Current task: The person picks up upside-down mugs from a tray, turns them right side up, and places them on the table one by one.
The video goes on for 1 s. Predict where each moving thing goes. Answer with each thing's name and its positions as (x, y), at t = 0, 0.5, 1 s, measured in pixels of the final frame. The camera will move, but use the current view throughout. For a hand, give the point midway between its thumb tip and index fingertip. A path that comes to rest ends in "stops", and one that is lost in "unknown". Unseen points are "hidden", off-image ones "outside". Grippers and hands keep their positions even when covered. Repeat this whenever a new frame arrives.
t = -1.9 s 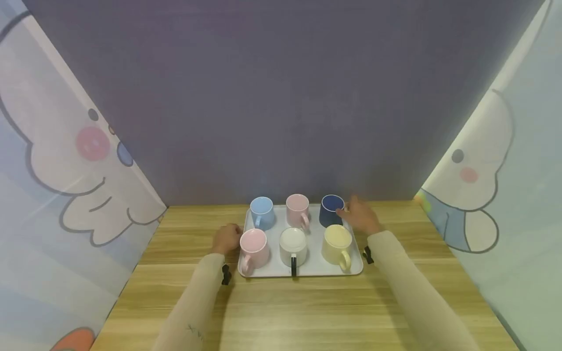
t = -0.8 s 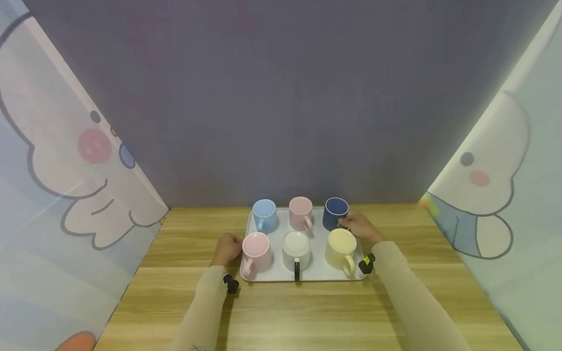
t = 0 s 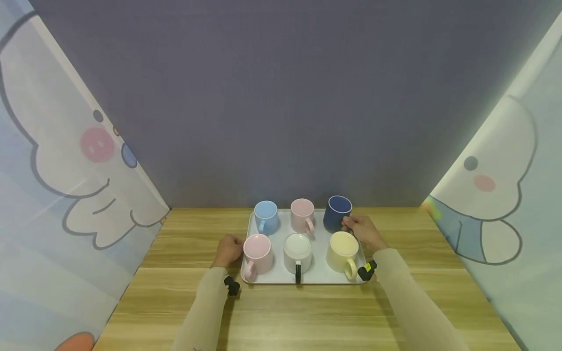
dark blue mug: (337, 214) (338, 204) (338, 199)
right hand: (346, 225) (347, 216) (347, 211)

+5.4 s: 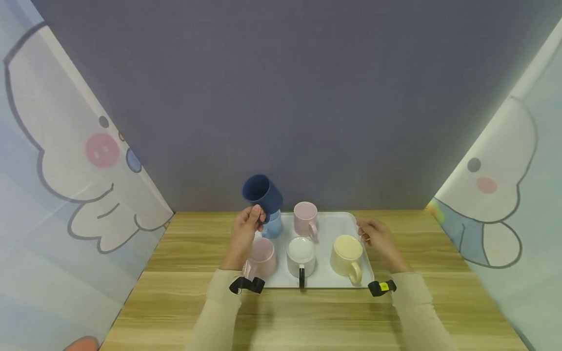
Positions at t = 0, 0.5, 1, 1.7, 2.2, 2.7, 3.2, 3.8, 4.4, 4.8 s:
dark blue mug: (263, 195) (238, 201) (233, 213) stops
left hand: (258, 213) (235, 215) (230, 226) (231, 227) (229, 228) (247, 222) (261, 233) (263, 234) (257, 234) (255, 233)
right hand: (362, 227) (370, 257) stops

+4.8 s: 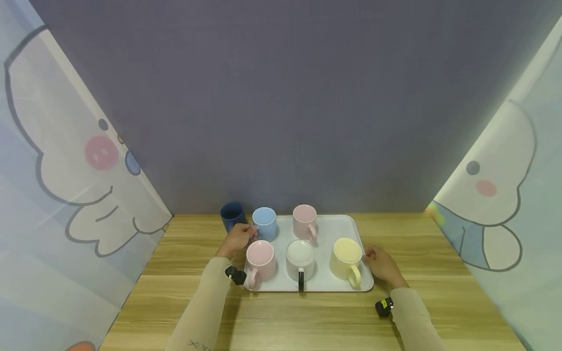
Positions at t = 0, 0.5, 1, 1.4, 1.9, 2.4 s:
light blue mug: (264, 224) (266, 215) (268, 209) (270, 210) (276, 208) (279, 205)
left hand: (254, 235) (254, 226) (259, 219) (262, 218) stops

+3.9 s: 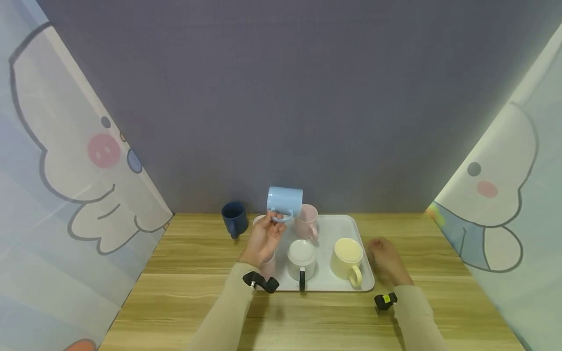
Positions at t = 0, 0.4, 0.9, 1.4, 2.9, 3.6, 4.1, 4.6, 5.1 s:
light blue mug: (284, 202) (289, 202) (295, 202) (300, 203) (329, 198) (359, 202) (371, 213) (373, 219) (373, 218)
left hand: (269, 215) (273, 215) (279, 216) (286, 218) (241, 248) (242, 258) stops
right hand: (373, 247) (345, 229) (308, 223) (308, 220) (336, 221) (365, 223) (377, 228) stops

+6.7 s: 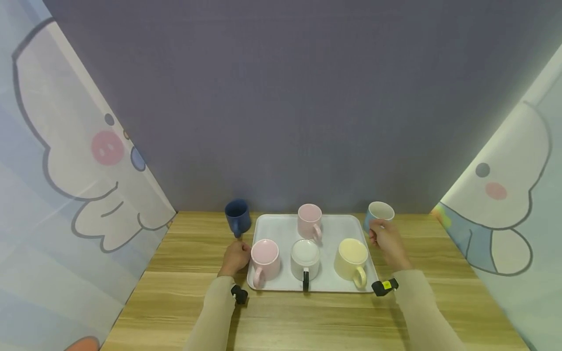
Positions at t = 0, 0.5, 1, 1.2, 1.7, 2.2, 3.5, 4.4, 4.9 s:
yellow mug: (351, 259) (351, 259) (351, 259) (351, 258) (350, 257) (349, 253) (342, 224) (343, 216) (341, 214)
right hand: (374, 227) (373, 251) (364, 277) (359, 280) (359, 278) (362, 271) (352, 237) (353, 229) (352, 226)

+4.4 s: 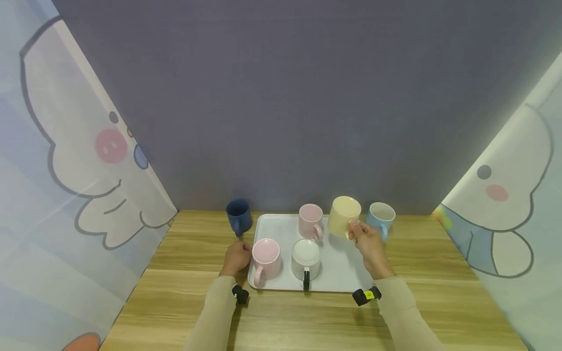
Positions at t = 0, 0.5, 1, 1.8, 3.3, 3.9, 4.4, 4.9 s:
yellow mug: (344, 216) (342, 214) (336, 212) (335, 208) (331, 204) (327, 206) (322, 203) (281, 196)
left hand: (246, 257) (246, 257) (247, 257) (246, 257) (321, 226) (318, 225) (316, 221) (275, 216)
right hand: (354, 229) (353, 227) (355, 222) (355, 223) (348, 222) (345, 226) (334, 229) (367, 251)

